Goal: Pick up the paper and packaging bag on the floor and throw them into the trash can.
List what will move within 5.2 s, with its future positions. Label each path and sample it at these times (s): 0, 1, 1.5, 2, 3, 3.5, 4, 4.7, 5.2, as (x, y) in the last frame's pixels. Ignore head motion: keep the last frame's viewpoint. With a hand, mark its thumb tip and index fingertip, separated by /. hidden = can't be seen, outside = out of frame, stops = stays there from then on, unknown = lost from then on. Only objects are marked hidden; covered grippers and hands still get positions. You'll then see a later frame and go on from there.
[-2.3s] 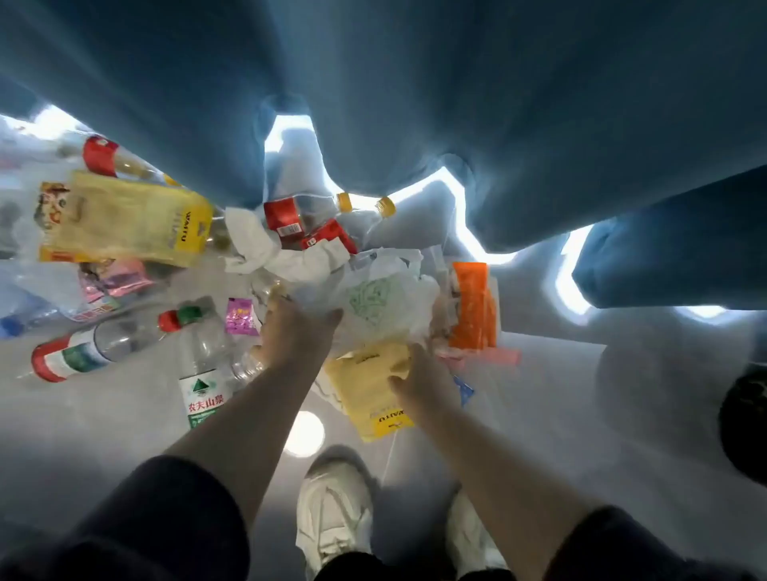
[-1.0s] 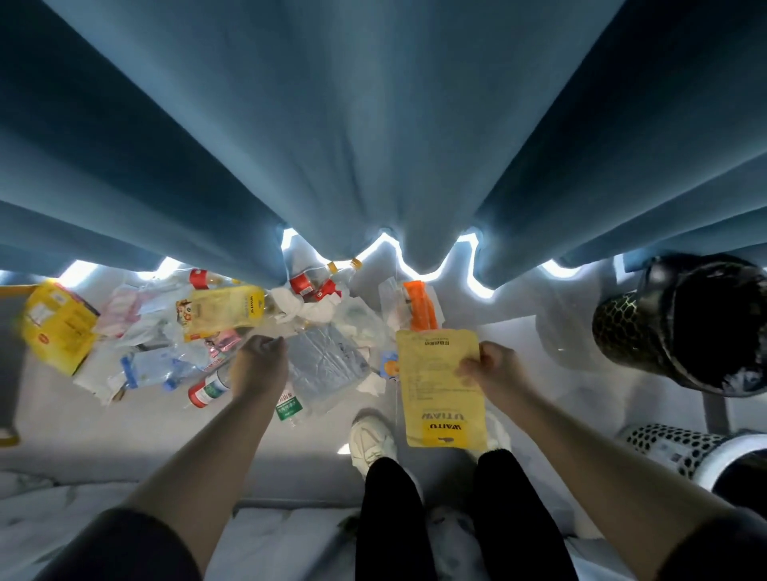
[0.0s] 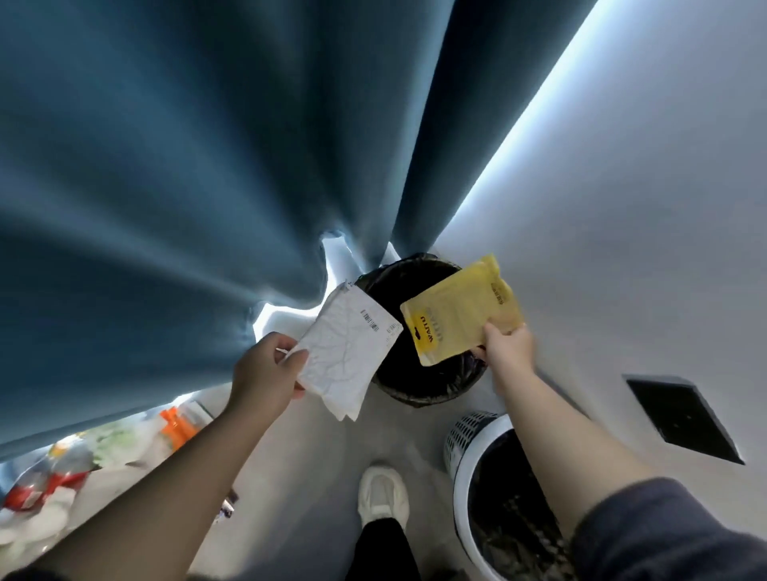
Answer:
yellow packaging pouch: (461, 311) (381, 324) stops
silvery white packaging bag: (348, 347) (403, 331) stops
blue cartoon snack wrapper: (144, 532) (144, 532) (144, 532) (144, 532) (194, 512) (147, 564) (134, 550) (397, 354) (411, 326)
orange snack wrapper with pink strip: (177, 429) (177, 429) (177, 429) (177, 429) (191, 435) (194, 444) (249, 411) (489, 328) (442, 328)
left hand: (302, 352)/(300, 353) (388, 351)/(369, 323) (201, 486)/(191, 448) (153, 532)/(134, 504) (180, 512)/(182, 510) (130, 564)/(126, 570) (114, 546)/(89, 571) (373, 365)/(356, 375) (366, 353)/(348, 333)
right hand: (487, 323)/(493, 314) (463, 374)/(471, 327) (275, 459)/(268, 405) (213, 487)/(211, 449) (192, 457)/(197, 455) (192, 472)/(200, 472) (247, 454)/(255, 456) (491, 367)/(502, 370) (444, 351)/(456, 354)

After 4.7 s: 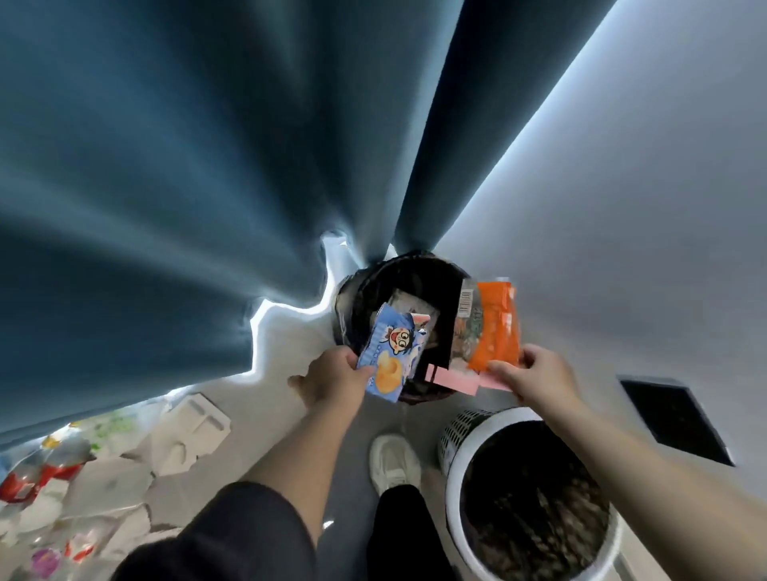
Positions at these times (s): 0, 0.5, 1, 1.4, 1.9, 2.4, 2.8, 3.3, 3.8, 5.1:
blue cartoon snack wrapper: (393, 351) (408, 323) hidden hidden hidden hidden hidden hidden hidden hidden
orange snack wrapper with pink strip: (487, 326) (439, 326) (417, 317) stops
white molded packaging insert: (200, 424) (200, 424) (200, 424) (200, 424) (200, 424) (199, 419) (222, 414) (226, 423) (210, 431) (261, 444)
white folded packaging insert: (171, 448) (171, 448) (171, 448) (171, 448) (171, 448) (174, 441) (175, 433) (177, 451) (171, 461) (115, 529)
left hand: (369, 362)/(351, 372) (362, 350)/(345, 330) (288, 407)/(269, 377) (162, 511)/(138, 483) (138, 519)/(113, 499) (188, 451)/(149, 457) (180, 446)/(146, 455) (157, 477)/(135, 491) (154, 485)/(139, 495) (91, 574)/outside
right hand: (487, 366)/(499, 369) (441, 349)/(453, 352) (395, 361)/(411, 326) (237, 442)/(246, 393) (190, 484)/(211, 435) (197, 442)/(221, 397) (218, 437)/(243, 406) (216, 447)/(248, 417) (198, 457)/(223, 429) (242, 507)/(281, 457)

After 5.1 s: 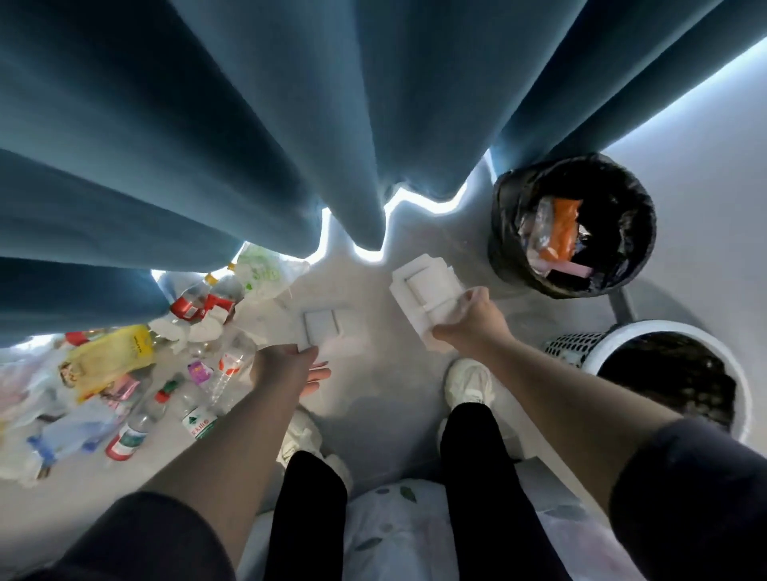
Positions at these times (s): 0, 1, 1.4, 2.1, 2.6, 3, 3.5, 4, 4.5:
white molded packaging insert: (429, 295) (557, 226) stops
white folded packaging insert: (314, 328) (531, 226) stops
long clear plastic sleeve: hidden hidden hidden (284, 321) (284, 321) (292, 324) (262, 349) (284, 340) (441, 272)
small frosted plastic sleeve: hidden hidden hidden (346, 317) (346, 317) (343, 322) (353, 329) (374, 320) (535, 269)
left hand: (315, 346)/(316, 354) (539, 236)/(512, 230) (467, 272)/(444, 224) (297, 370)/(272, 347) (284, 330)/(257, 326) (283, 332)/(281, 335) (262, 368)/(259, 369) (286, 355)/(273, 356) (427, 282)/(419, 286)
right hand: (431, 330)/(461, 302) (602, 252)/(650, 240) (539, 265)/(577, 222) (348, 351)/(352, 307) (340, 335)/(331, 298) (348, 316)/(342, 303) (353, 334)/(355, 335) (382, 335)/(385, 339) (550, 279)/(546, 279)

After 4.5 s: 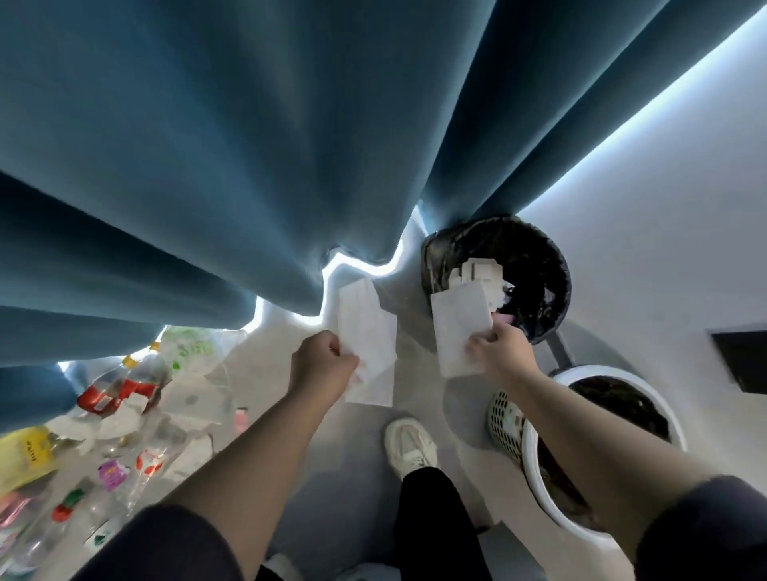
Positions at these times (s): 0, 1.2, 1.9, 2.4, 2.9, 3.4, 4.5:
long clear plastic sleeve: (367, 343) (474, 281) hidden hidden hidden hidden hidden
small frosted plastic sleeve: (463, 328) (494, 276) hidden hidden hidden hidden hidden
rectangular translucent plastic bag: hidden hidden (190, 412) (201, 406) (182, 419) (158, 458) (122, 444)
white card with hole and pink slip: (192, 400) (192, 400) (192, 400) (192, 400) (192, 400) (196, 395) (234, 385)
left hand: (353, 355)/(345, 360) (367, 348)/(345, 320) (197, 476)/(177, 456) (207, 408)/(213, 420) (209, 442)/(192, 442) (162, 485)/(166, 481) (127, 481)/(134, 478)
right hand: (476, 339)/(472, 340) (486, 304)/(506, 276) (258, 443)/(247, 405) (264, 434)/(252, 404) (245, 415)/(245, 409) (214, 407)/(219, 407) (239, 403)/(256, 393)

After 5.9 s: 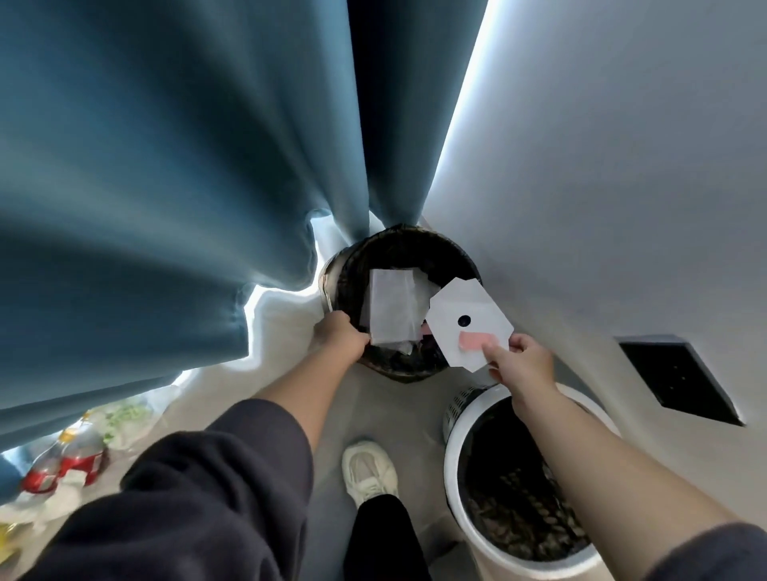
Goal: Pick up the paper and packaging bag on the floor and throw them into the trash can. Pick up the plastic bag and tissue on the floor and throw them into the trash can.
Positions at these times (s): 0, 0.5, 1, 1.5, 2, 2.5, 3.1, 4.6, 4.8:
rectangular translucent plastic bag: (394, 307) (373, 319) hidden hidden hidden hidden hidden hidden hidden
white card with hole and pink slip: (466, 322) (409, 297) (388, 305) stops
thin clear plastic bag: hidden hidden hidden hidden (116, 578) (139, 567) (103, 576) (77, 532) (150, 492)
crumpled white tissue: (136, 543) (136, 543) (136, 543) (136, 543) (136, 543) (165, 530) (145, 525) (151, 477) (207, 437)
left hand: (365, 334)/(349, 324) (335, 361)/(308, 331) (222, 443)/(196, 398) outside outside outside outside outside (42, 535)/(51, 510)
right hand: (485, 343)/(500, 337) (433, 319)/(481, 311) (328, 372)/(345, 315) (160, 526)/(151, 476) (192, 542)/(149, 515) (178, 518)/(178, 513) (151, 517)/(154, 511) (95, 502)/(101, 488) (155, 466)/(162, 449)

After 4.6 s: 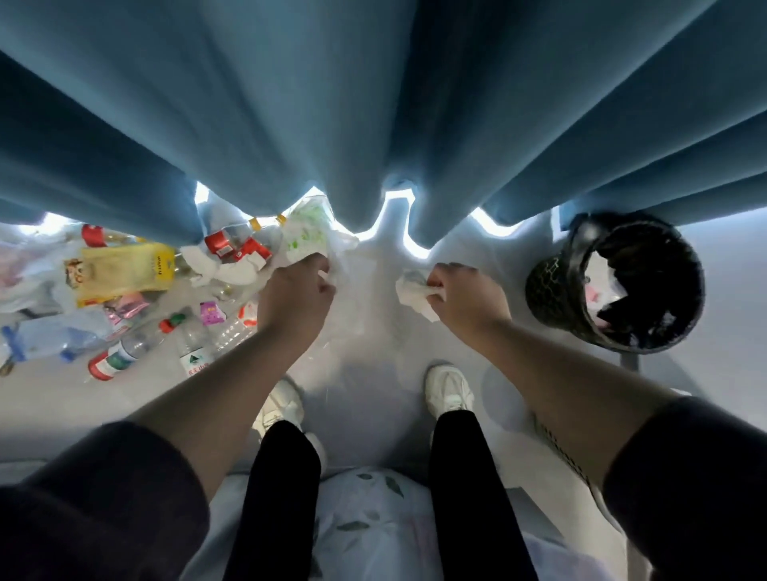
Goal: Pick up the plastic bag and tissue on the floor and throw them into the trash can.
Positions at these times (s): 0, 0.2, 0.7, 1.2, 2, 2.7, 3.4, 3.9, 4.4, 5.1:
thin clear plastic bag: (340, 300) (422, 305) (593, 290) (594, 284) (594, 284) hidden hidden hidden hidden hidden
crumpled white tissue: (417, 295) (488, 292) (638, 321) (624, 291) (624, 291) hidden hidden hidden hidden hidden
long twisted white tissue: (219, 268) (219, 268) (219, 268) (219, 268) (219, 268) (219, 268) (239, 266) (189, 285) (175, 305) (593, 300)
white plastic bag with green print: (308, 235) (308, 235) (308, 235) (308, 235) (308, 235) (308, 235) (308, 237) (297, 263) (294, 296) (656, 310)
left hand: (330, 279)/(328, 264) (421, 285)/(424, 271) (644, 271)/(657, 244) (624, 285)/(644, 234) (443, 319)/(429, 264) (220, 339)/(192, 298) (245, 274)/(226, 256) (184, 289)/(182, 283) (167, 320)/(160, 303) (572, 288)/(589, 288)
right hand: (437, 286)/(431, 279) (528, 288)/(521, 279) (714, 331)/(708, 317) (657, 327)/(686, 306) (517, 320)/(536, 263) (311, 320)/(310, 263) (309, 262)/(302, 236) (300, 275)/(289, 254) (298, 327)/(291, 287) (661, 343)/(663, 310)

